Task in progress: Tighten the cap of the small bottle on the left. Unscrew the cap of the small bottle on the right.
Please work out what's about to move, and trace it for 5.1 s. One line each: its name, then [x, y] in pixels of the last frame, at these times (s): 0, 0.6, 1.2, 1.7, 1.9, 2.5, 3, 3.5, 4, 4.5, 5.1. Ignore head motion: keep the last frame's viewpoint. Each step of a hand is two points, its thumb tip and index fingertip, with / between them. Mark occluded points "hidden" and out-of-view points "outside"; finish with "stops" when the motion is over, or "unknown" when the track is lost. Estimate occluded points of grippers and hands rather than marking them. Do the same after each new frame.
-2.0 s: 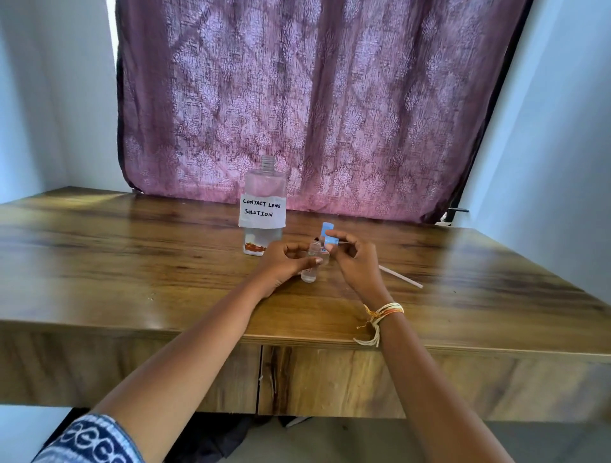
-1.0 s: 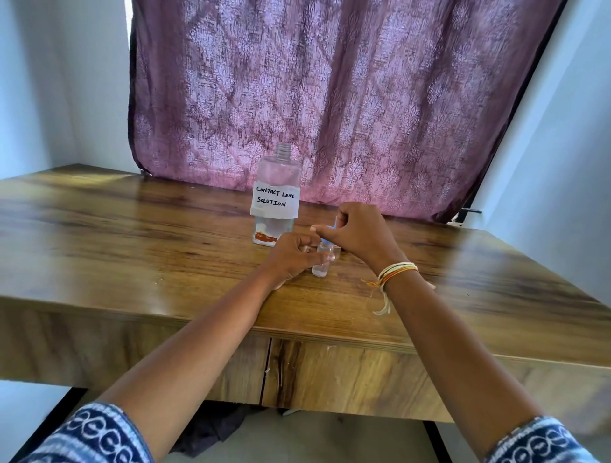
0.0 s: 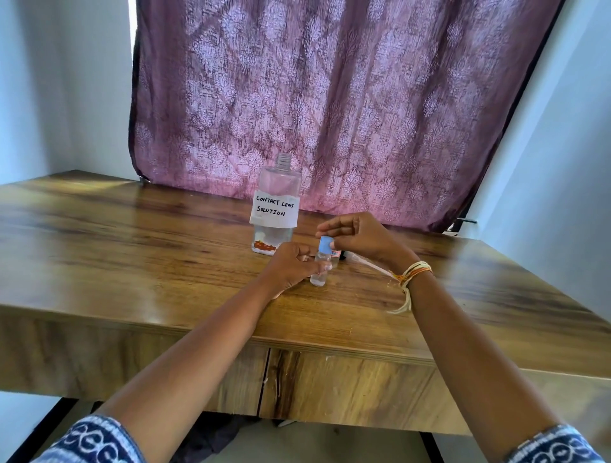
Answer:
small clear bottle: [321, 270] [322, 270] [320, 270] [321, 270] [321, 270] [318, 270] [314, 268] [272, 258] [212, 241] stops
light blue cap: [326, 245] [325, 246] [325, 246] [325, 246] [325, 246] [323, 245] [319, 245] [277, 235] [215, 218] stops
left hand: [332, 268]/[329, 260] [332, 268]/[331, 260] [331, 268]/[331, 260] [331, 268]/[330, 260] [331, 267]/[330, 259] [324, 264]/[327, 254] [325, 269]/[314, 257] [250, 263]/[254, 250] [193, 254]/[203, 244] [229, 258]/[237, 256] [339, 244]/[337, 235]
right hand: [332, 247]/[323, 232] [327, 246]/[328, 224] [332, 250]/[328, 230] [335, 251]/[327, 224] [332, 249]/[328, 226] [328, 251]/[323, 234] [309, 285]/[318, 265] [260, 274]/[271, 263] [208, 254]/[214, 247] [262, 261]/[257, 258] [344, 239]/[346, 233]

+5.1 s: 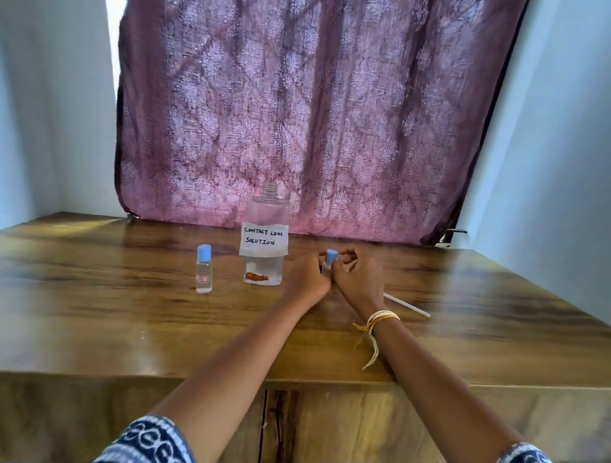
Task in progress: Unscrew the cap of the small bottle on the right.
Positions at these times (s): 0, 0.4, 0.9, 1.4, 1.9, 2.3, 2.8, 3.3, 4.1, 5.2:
small clear bottle: [327, 273] [328, 283] [332, 287] [329, 288] [330, 289] [330, 289] [330, 289] [328, 284] [319, 276] [263, 285]
light blue cap: [331, 256] [330, 257] [335, 262] [333, 264] [335, 265] [334, 265] [335, 264] [344, 256] [343, 289] [340, 291]
left hand: [331, 269]/[329, 259] [331, 276]/[324, 265] [341, 287]/[339, 276] [338, 289]/[336, 278] [340, 292]/[334, 279] [338, 291]/[332, 278] [337, 291]/[334, 276] [337, 290]/[330, 277] [324, 287]/[321, 274] [243, 297]/[243, 277]
right hand: [336, 263]/[337, 257] [322, 265]/[332, 257] [325, 266]/[337, 268] [324, 270]/[329, 260] [327, 273]/[329, 255] [332, 270]/[333, 252] [325, 271]/[333, 252] [342, 259]/[348, 254] [346, 295]/[345, 277] [259, 304]/[261, 285]

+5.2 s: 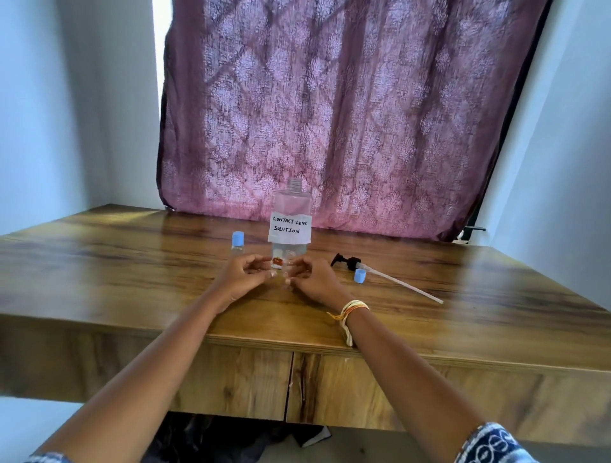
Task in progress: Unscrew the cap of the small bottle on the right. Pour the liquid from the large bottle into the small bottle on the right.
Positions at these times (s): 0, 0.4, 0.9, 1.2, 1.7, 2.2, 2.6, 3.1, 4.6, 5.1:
small clear bottle: [289, 268] [268, 269] [269, 268] [268, 267] [268, 267] [268, 267] [268, 268] [267, 267] [270, 271] [270, 271]
large clear labeled solution bottle: [290, 226] [290, 226] [292, 226] [294, 229] [316, 241] [316, 240] [324, 241] [320, 244] stops
right hand: [286, 284]/[288, 268] [290, 271]/[289, 260] [282, 249]/[305, 222] [288, 253]/[307, 228] [313, 249]/[329, 225] [302, 258]/[316, 236] [317, 260]/[330, 224] [322, 272]/[323, 228] [318, 259]/[315, 226] [317, 258]/[315, 225]

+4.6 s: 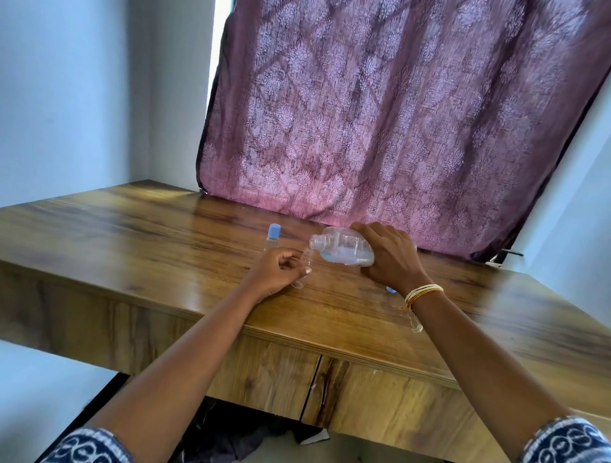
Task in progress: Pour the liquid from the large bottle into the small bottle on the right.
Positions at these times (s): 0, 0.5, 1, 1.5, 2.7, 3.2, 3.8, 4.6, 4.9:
large clear labeled solution bottle: [358, 248] [358, 249] [359, 247] [359, 247] [359, 245] [359, 245] [356, 246] [344, 230] [342, 237]
right hand: [353, 263]/[354, 228] [352, 262]/[354, 228] [353, 258]/[355, 226] [354, 259]/[355, 226] [357, 260]/[357, 225] [356, 259]/[358, 224] [355, 260]/[353, 226] [329, 244]/[355, 214] [328, 251]/[346, 226]

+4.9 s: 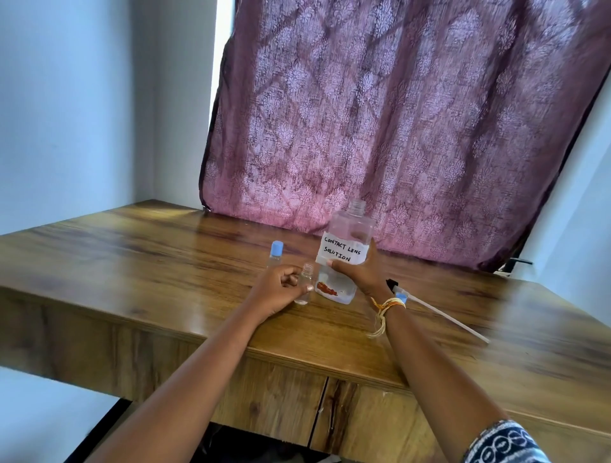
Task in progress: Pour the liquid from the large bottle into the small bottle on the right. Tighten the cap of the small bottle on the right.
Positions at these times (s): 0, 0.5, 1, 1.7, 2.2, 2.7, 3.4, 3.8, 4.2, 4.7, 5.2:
small clear bottle: [305, 284] [304, 285] [305, 284] [329, 290] [364, 295] stops
light blue cap: [401, 298] [401, 298] [401, 298] [404, 299] [400, 297] [380, 271] [374, 273] [372, 277] stops
large clear labeled solution bottle: [345, 253] [343, 254] [337, 244] stops
left hand: [312, 289]/[307, 273] [311, 289]/[304, 272] [310, 290]/[303, 273] [335, 297]/[328, 279] [372, 302]/[364, 285] [368, 314]/[363, 290] [367, 316]/[361, 293] stops
right hand: [331, 267]/[349, 241] [335, 293]/[355, 261] [333, 288]/[344, 263] [398, 306]/[403, 288] [392, 303]/[392, 291] [381, 276]/[376, 262] [367, 277]/[372, 274] [374, 277]/[366, 269] [359, 274]/[377, 274] [362, 270]/[378, 275] [366, 273]/[368, 267]

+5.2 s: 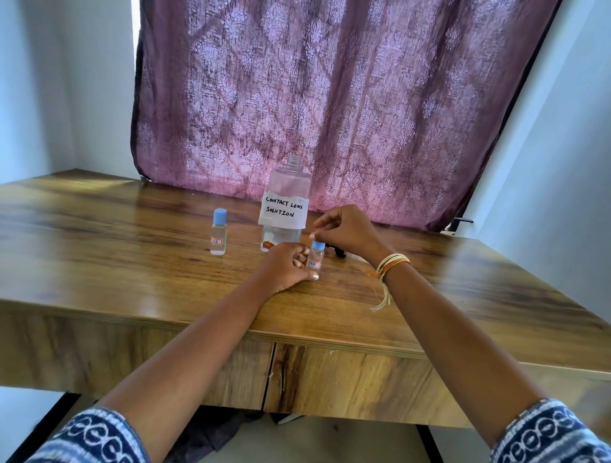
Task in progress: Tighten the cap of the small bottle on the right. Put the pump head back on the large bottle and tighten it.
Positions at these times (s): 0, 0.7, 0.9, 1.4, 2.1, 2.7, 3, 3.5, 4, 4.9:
small clear bottle: [218, 240] [218, 240] [218, 240] [218, 240] [218, 240] [219, 239] [206, 230] stops
light blue cap: [220, 217] [220, 217] [220, 217] [220, 217] [220, 217] [221, 216] [208, 207] stops
small clear bottle: [314, 262] [313, 262] [314, 261] [314, 262] [311, 262] [238, 242] [224, 231] [226, 225] [226, 225] hidden
light blue cap: [318, 243] [316, 244] [318, 242] [317, 242] [316, 241] [247, 222] [233, 214] stops
black pump head with white tube: [340, 253] [340, 253] [340, 253] [340, 253] [340, 253] [340, 253] [340, 253] [340, 253] [340, 253] [340, 230]
left hand: [318, 281]/[313, 261] [317, 281]/[312, 260] [317, 279]/[314, 262] [318, 280]/[312, 261] [288, 284]/[283, 258] [221, 249]/[212, 236] [207, 240]/[205, 237] [211, 241]/[191, 229] [273, 233]/[260, 214] [307, 175]/[292, 166]
right hand: [314, 237]/[317, 231] [311, 241]/[312, 230] [318, 245]/[313, 230] [316, 243]/[315, 232] [304, 278]/[310, 262] [239, 258]/[245, 244] [226, 247]/[233, 234] [236, 253]/[240, 244] [311, 258]/[304, 256] [329, 234]/[338, 241]

